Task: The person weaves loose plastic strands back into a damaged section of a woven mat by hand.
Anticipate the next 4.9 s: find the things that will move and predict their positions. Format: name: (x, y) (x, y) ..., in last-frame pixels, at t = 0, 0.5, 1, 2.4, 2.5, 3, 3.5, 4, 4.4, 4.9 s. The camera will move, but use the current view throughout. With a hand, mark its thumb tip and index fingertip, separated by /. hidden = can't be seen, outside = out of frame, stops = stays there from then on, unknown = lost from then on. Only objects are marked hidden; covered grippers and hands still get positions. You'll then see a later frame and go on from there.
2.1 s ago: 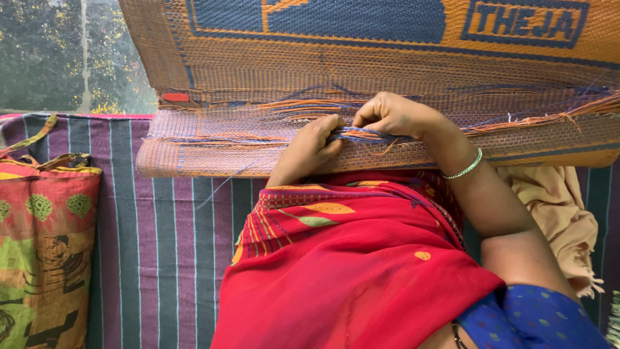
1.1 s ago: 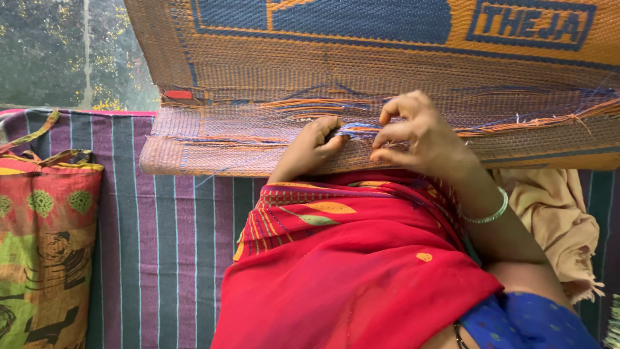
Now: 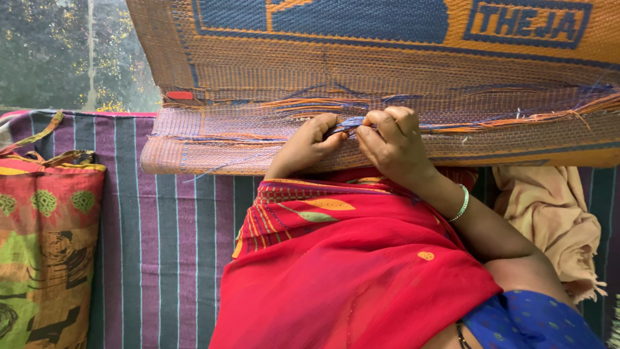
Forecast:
left hand: (344, 136)/(341, 137) (345, 138)/(343, 137) (344, 135)/(348, 137) (351, 141)/(337, 135) (352, 146)/(333, 135) (346, 141)/(341, 129) (346, 142)/(344, 128) (345, 140)/(347, 134) (345, 135)/(349, 138) (343, 132)/(350, 135)
right hand: (360, 135)/(361, 129) (360, 136)/(358, 132) (359, 144)/(353, 135) (394, 105)/(395, 100) (391, 103)/(391, 98) (359, 115)/(360, 111) (364, 130)/(357, 128) (366, 126)/(353, 109) (364, 160)/(356, 153) (354, 145)/(348, 136)

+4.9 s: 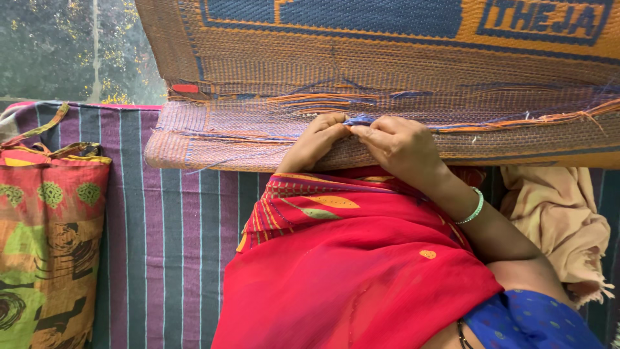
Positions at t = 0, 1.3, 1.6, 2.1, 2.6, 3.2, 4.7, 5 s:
orange and blue woven plastic mat: (384, 78) (391, 78) (387, 78) (382, 79) (391, 78) (394, 76) (399, 77) (400, 76)
left hand: (350, 129)/(357, 132) (369, 134)/(367, 106) (365, 131)/(362, 118) (299, 109)/(296, 93) (377, 127)/(375, 115) (376, 125)/(370, 122) (366, 119)/(357, 120) (371, 122)/(365, 118)
right hand: (360, 142)/(355, 133) (380, 117)/(378, 117) (381, 110)/(379, 109) (374, 110)/(372, 109) (381, 109)/(379, 108) (394, 116)/(391, 112) (385, 137)/(381, 133) (381, 135)/(384, 129)

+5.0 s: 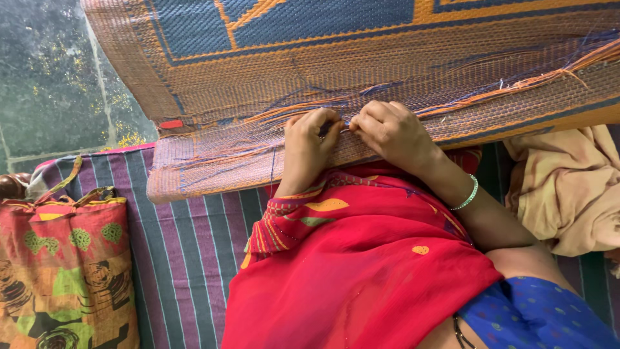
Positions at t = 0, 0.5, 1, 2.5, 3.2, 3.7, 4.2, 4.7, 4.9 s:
left hand: (342, 123)/(336, 120) (344, 131)/(342, 126) (352, 136)/(349, 130) (348, 136)/(346, 129) (351, 138)/(346, 133) (352, 138)/(348, 133) (348, 137)/(347, 132) stops

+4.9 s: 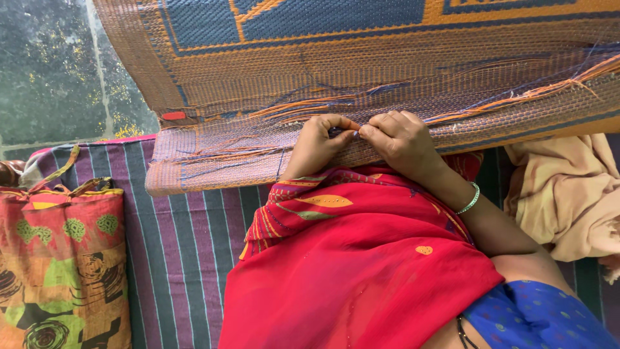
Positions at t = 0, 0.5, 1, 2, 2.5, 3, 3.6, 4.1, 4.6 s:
left hand: (353, 133)/(354, 127) (355, 137)/(355, 130) (359, 138)/(357, 130) (352, 136)/(355, 132) (358, 143)/(356, 131) (350, 132)/(344, 130) (345, 134)/(341, 134) (340, 131)/(335, 134) (348, 132)/(346, 126)
right hand: (364, 137)/(365, 131) (365, 140)/(367, 134) (363, 142)/(366, 129) (363, 140)/(362, 130) (359, 137)/(359, 133) (365, 120)/(359, 118) (366, 145)/(359, 112) (368, 146)/(358, 117) (359, 139)/(354, 122)

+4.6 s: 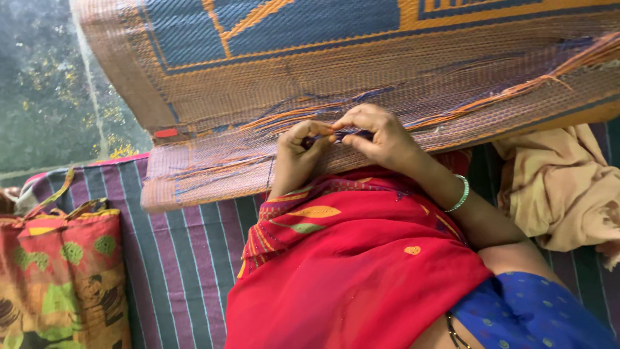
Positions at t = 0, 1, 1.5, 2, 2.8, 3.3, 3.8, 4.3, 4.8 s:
orange and blue woven plastic mat: (352, 79) (337, 83) (323, 89) (320, 94) (308, 100) (301, 100) (322, 93) (340, 98) (347, 79)
left hand: (332, 138)/(330, 133) (293, 132)/(306, 100) (226, 143)/(230, 124) (185, 164)/(171, 143) (255, 169)/(240, 141) (230, 188)/(232, 184) (243, 219)/(244, 214) (247, 214)/(248, 211) (243, 213)/(243, 207)
right hand: (342, 144)/(337, 128) (329, 141)/(322, 119) (337, 142)/(331, 134) (339, 143)/(333, 137) (338, 142)/(337, 141) (339, 155)/(327, 145) (457, 258)/(434, 270) (411, 327)/(397, 332) (363, 278)/(389, 268)

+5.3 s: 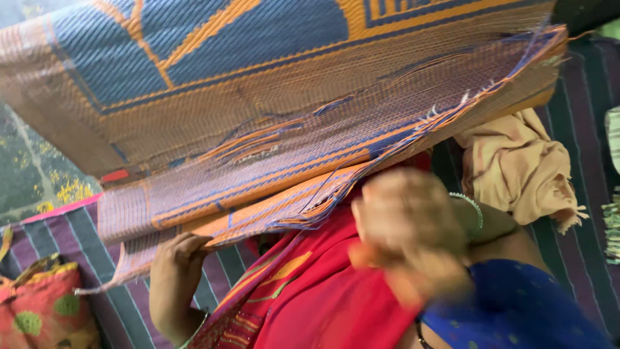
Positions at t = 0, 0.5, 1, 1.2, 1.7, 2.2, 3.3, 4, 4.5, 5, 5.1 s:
orange and blue woven plastic mat: (302, 94) (310, 98) (314, 98) (318, 102) (321, 100) (319, 104) (319, 99) (313, 99) (311, 99) (290, 124) (285, 121)
left hand: (208, 248)/(207, 239) (201, 246)/(200, 236) (196, 233)/(194, 222) (197, 233)/(200, 218) (210, 208)/(211, 196) (204, 213)/(206, 199) (211, 234)/(211, 228) (211, 234)/(213, 224) (209, 234)/(211, 225) (200, 207)/(202, 206) (200, 202)/(202, 200)
right hand: (353, 245)/(366, 225) (529, 95)/(506, 75) (583, 110)/(572, 95) outside (577, 91)/(567, 80) (586, 94)/(609, 48) (583, 70)/(568, 48) (445, 77)/(446, 74) (432, 81)/(434, 72) (314, 141)/(309, 125) (280, 166)/(274, 147)

